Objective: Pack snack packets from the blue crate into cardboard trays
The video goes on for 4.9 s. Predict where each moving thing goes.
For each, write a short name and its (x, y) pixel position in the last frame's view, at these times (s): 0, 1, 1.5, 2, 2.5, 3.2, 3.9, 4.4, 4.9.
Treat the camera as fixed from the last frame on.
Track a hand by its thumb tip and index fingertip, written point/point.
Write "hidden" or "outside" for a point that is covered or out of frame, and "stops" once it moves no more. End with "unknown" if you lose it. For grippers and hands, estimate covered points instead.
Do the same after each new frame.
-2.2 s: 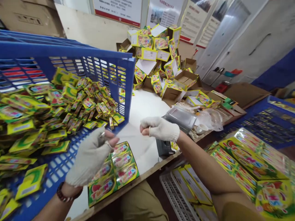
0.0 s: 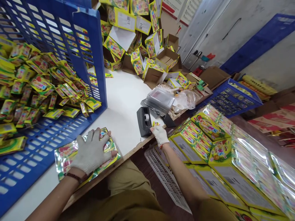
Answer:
cardboard tray of snack packets: (88, 157) (88, 157) (88, 157) (91, 149) (101, 132) (101, 132) (101, 132) (104, 131) (109, 133)
clear plastic lid: (88, 156) (88, 156) (88, 156) (91, 148) (101, 131) (101, 131) (101, 131) (104, 129) (109, 131)
left hand: (114, 148)/(109, 133) (116, 151)/(110, 134) (109, 143)/(110, 133) (95, 174)/(104, 164) (107, 149)/(110, 148) (104, 154)/(108, 152) (111, 147)/(110, 150) (89, 141)/(84, 146) (98, 153)/(100, 149)
right hand: (151, 128)/(151, 132) (113, 144)/(119, 142) (111, 147)/(115, 145) (154, 127)/(153, 131) (154, 133)/(155, 138) (132, 148)/(136, 152) (112, 142)/(118, 146) (119, 125)/(121, 121) (139, 139)/(137, 132)

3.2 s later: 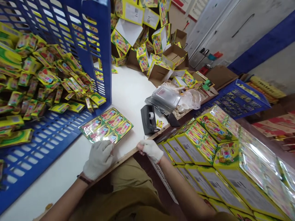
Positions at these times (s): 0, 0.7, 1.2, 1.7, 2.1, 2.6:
cardboard tray of snack packets: (106, 128) (106, 128) (109, 127) (114, 129) stops
clear plastic lid: (106, 127) (106, 127) (109, 126) (114, 128) stops
left hand: (108, 151)/(113, 149) (116, 143)/(114, 147) (94, 137)/(89, 142) (103, 149)/(104, 145) (106, 148)/(106, 155) (103, 152)/(106, 155)
right hand: (137, 145)/(140, 150) (117, 139)/(122, 143) (123, 122)/(125, 119) (143, 137)/(141, 130) (156, 126)/(155, 129) (153, 138)/(155, 144)

